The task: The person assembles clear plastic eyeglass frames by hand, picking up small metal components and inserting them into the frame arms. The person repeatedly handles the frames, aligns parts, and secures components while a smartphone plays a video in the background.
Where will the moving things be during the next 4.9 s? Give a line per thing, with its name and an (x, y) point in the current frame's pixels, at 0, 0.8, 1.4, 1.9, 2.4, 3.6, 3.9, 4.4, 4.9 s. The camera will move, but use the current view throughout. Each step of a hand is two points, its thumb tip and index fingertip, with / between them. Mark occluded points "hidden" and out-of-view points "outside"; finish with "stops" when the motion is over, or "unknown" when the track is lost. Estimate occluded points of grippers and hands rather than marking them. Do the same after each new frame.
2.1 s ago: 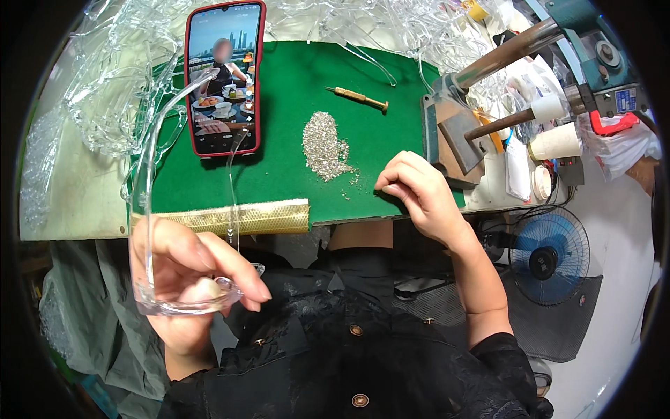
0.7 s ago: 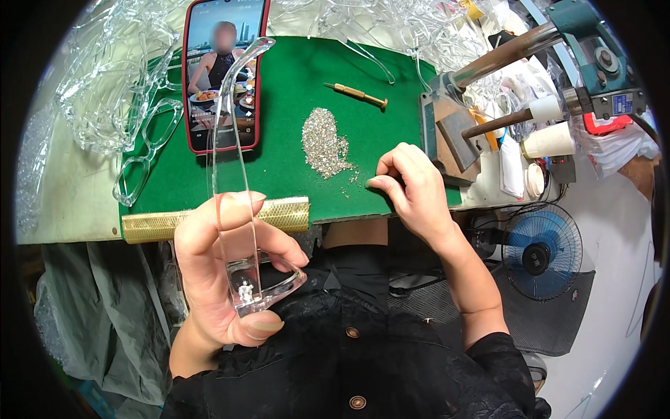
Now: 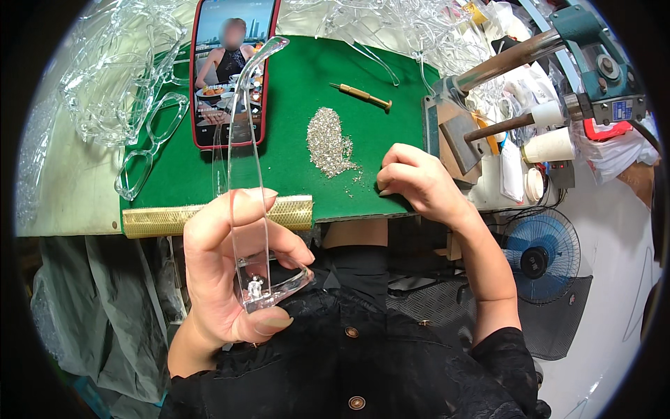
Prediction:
clear plastic eyeglass frame: (260, 262) (267, 259) (352, 234) (349, 229) (383, 233) (398, 244) (398, 246) (396, 244) (393, 243)
left hand: (276, 341)/(229, 172) (285, 347)/(240, 169) (393, 310)/(364, 167) (386, 292)/(350, 154) (420, 296)/(401, 167) (435, 289)/(427, 180) (434, 290)/(427, 181) unknown
right hand: (385, 192)/(387, 181) (383, 191)/(387, 181) (425, 169)/(432, 171) (391, 181)/(399, 179) (425, 188)/(432, 192) (415, 243)/(436, 227) (413, 251)/(435, 229) (414, 263)/(432, 228) (412, 268)/(430, 233)

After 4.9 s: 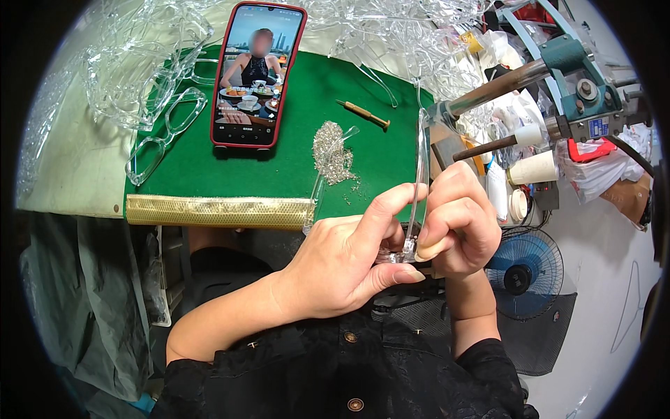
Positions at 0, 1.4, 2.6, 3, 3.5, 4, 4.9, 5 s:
clear plastic eyeglass frame: (389, 239) (448, 179) (497, 129) (281, 189) (61, 173) (62, 168) stops
clear plastic eyeglass frame: (164, 136) (164, 136) (164, 136) (164, 136) (164, 136) (166, 142) (267, 262) (85, 229)
left hand: (420, 280)/(414, 182) (429, 214)/(436, 166) (499, 167)/(490, 162) (289, 197)/(296, 196) (60, 189)/(72, 196) (134, 180)/(133, 178) (220, 324)/(211, 312) (154, 314)/(126, 290)
right hand: (406, 258)/(422, 229) (463, 204)/(448, 185) (634, 238)/(620, 226) (526, 190)/(540, 179) (467, 176)/(471, 175) (431, 198)/(435, 196) (379, 331)/(237, 156) (253, 275)/(204, 161)

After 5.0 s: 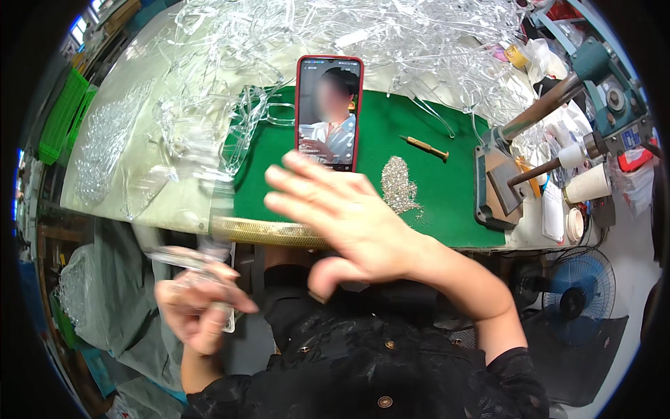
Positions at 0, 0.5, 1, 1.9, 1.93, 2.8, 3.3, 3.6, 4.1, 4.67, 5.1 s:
clear plastic eyeglass frame: (191, 246) (222, 219) (215, 216) (277, 200) (281, 198) (322, 236) (327, 236) (330, 237) (333, 238) (430, 251) (449, 254)
smartphone in red case: (329, 117) (339, 107) (353, 112) stops
left hand: (236, 314)/(215, 293) (237, 278)/(213, 250) (267, 274)/(190, 167) (297, 255)/(274, 179) (300, 255)/(279, 179) (335, 261)/(339, 243) (328, 256)/(327, 232) (331, 256)/(331, 232) (335, 253)/(336, 234) (401, 260)/(429, 250) (409, 267)/(445, 256)
right hand: (325, 289)/(285, 196) (306, 176)/(316, 153) (378, 205)/(362, 193) (410, 235)/(389, 211) (408, 234)/(388, 210) (442, 247)/(427, 228) (436, 235)/(438, 228) (435, 228)/(435, 226) (430, 234)/(433, 229) (479, 223)/(484, 225) (469, 257)/(485, 239)

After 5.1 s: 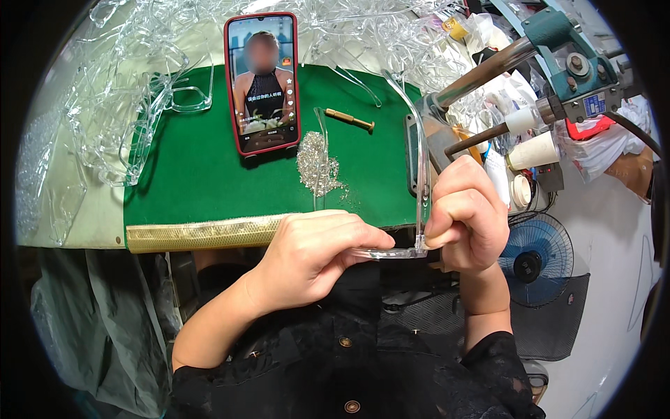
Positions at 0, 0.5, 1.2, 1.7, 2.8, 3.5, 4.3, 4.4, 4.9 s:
clear plastic eyeglass frame: (385, 239) (386, 242) (387, 241) (393, 242) (405, 240) (403, 238) (410, 237) (410, 238) (439, 162)
left hand: (340, 257)/(381, 242) (347, 260)/(377, 248) (344, 260)/(380, 248) (362, 259)/(388, 250) (390, 268)/(397, 258) (384, 268)/(391, 260) (383, 267)/(405, 258) (384, 267)/(405, 259) (432, 186)/(447, 176)
right hand: (410, 243)/(428, 220) (409, 243)/(425, 221) (417, 243)/(427, 222) (428, 261)/(432, 228) (441, 274)/(438, 228) (432, 268)/(422, 224) (442, 289)/(426, 213) (442, 289)/(426, 213) (514, 200)/(504, 153)

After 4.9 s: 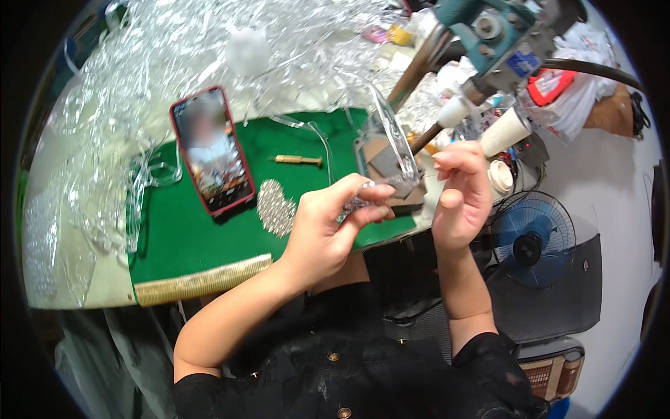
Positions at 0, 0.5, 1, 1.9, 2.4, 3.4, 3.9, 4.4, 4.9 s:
clear plastic eyeglass frame: (375, 183) (437, 132) (435, 124) (168, 316) (168, 287) (350, 267) stops
left hand: (373, 208)/(385, 194) (434, 152)/(436, 143) (431, 142)/(433, 136) (130, 316)/(166, 328) (203, 312)/(183, 270) (340, 280)/(349, 264) (340, 281)/(347, 267) (340, 282)/(348, 267) (347, 284)/(352, 268)
right hand: (446, 203)/(436, 155) (539, 129)/(535, 117) (620, 136)/(599, 140) (335, 230)/(331, 227) (327, 242)/(328, 232) (350, 266)/(360, 247) (350, 265)/(358, 245) (349, 264)/(360, 243) (358, 275)/(363, 245)

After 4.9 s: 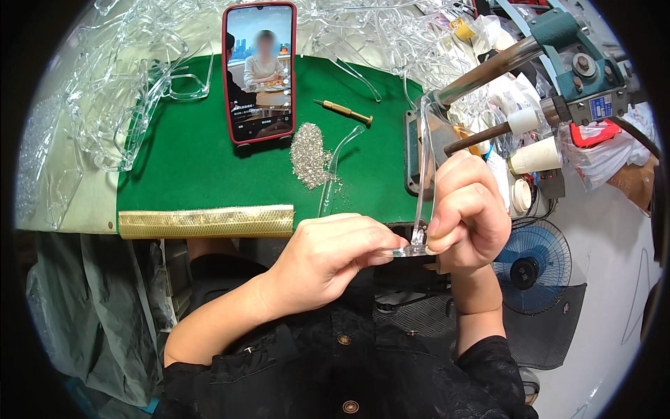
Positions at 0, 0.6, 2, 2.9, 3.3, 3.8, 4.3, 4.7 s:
clear plastic eyeglass frame: (400, 239) (409, 241) (430, 234) (427, 235) (418, 217) (477, 161) (506, 128) (496, 127)
left hand: (378, 258)/(393, 242) (365, 269)/(393, 259) (392, 264)/(421, 254) (385, 264)/(409, 257) (397, 254)/(416, 241) (458, 187)/(469, 168) (494, 154)/(482, 150) (496, 154)/(483, 152)
right hand: (422, 251)/(427, 219) (431, 239)/(419, 227) (447, 233)/(446, 197) (453, 230)/(442, 198) (453, 207)/(472, 177) (498, 175)/(486, 155) (533, 130)/(526, 122) (637, 219)/(629, 200)

